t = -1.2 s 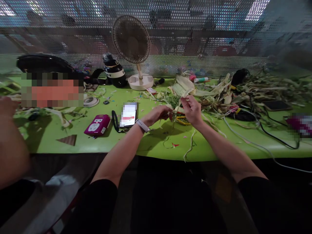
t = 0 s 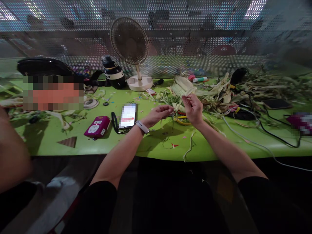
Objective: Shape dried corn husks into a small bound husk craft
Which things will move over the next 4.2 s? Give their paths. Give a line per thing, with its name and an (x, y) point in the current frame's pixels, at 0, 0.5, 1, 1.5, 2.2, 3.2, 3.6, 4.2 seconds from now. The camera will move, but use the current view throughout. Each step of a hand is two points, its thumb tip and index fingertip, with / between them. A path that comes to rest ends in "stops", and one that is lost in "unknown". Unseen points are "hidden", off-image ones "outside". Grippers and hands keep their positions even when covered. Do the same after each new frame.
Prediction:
right hand: (183, 98)/(184, 103) (181, 99)/(182, 104) (177, 112)/(174, 111) (176, 108)/(179, 109) (171, 108)/(174, 111) (178, 102)/(177, 106) stops

